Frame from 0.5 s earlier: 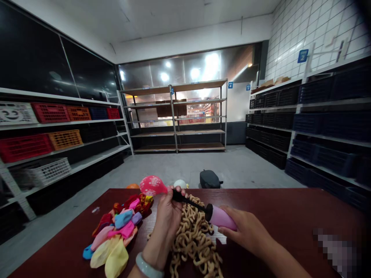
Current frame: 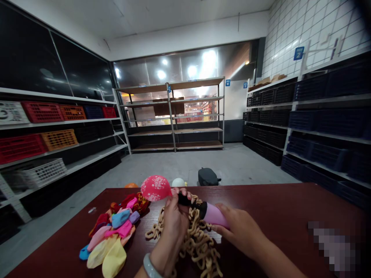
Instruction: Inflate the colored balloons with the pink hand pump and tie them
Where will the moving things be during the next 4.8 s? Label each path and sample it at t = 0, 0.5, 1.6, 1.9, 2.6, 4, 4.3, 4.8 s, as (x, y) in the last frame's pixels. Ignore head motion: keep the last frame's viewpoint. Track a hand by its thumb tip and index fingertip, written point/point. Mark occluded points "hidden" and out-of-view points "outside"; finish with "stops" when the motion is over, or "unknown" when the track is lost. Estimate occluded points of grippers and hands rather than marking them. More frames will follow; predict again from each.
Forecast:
red printed balloon: (155, 188) (140, 185) (156, 187) (129, 185) (158, 193) (157, 189) (135, 181) (146, 185)
left hand: (178, 189)/(178, 193) (163, 183)/(165, 187) (181, 189)/(181, 194) (157, 182)/(159, 187) (189, 193)/(188, 197) (188, 193)/(187, 198) (165, 182)/(164, 186) (177, 187)/(176, 192)
right hand: (213, 226)/(214, 210) (216, 225)/(215, 208) (212, 227)/(210, 209) (218, 226)/(216, 207) (213, 227)/(214, 210) (215, 231)/(213, 213) (220, 229)/(215, 211) (221, 227)/(217, 209)

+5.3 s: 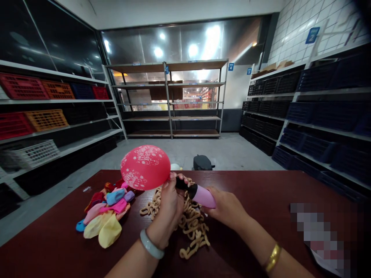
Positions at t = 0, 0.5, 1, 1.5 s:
red printed balloon: (146, 168) (116, 165) (144, 174) (113, 167)
pink and black hand pump: (197, 193) (204, 191) (199, 194) (200, 192)
left hand: (176, 171)/(176, 177) (153, 163)/(154, 168) (181, 175)/(181, 180) (148, 163)/(150, 168)
right hand: (205, 207)/(205, 191) (213, 204)/(213, 191) (205, 207)/(206, 192) (210, 206)/(210, 195)

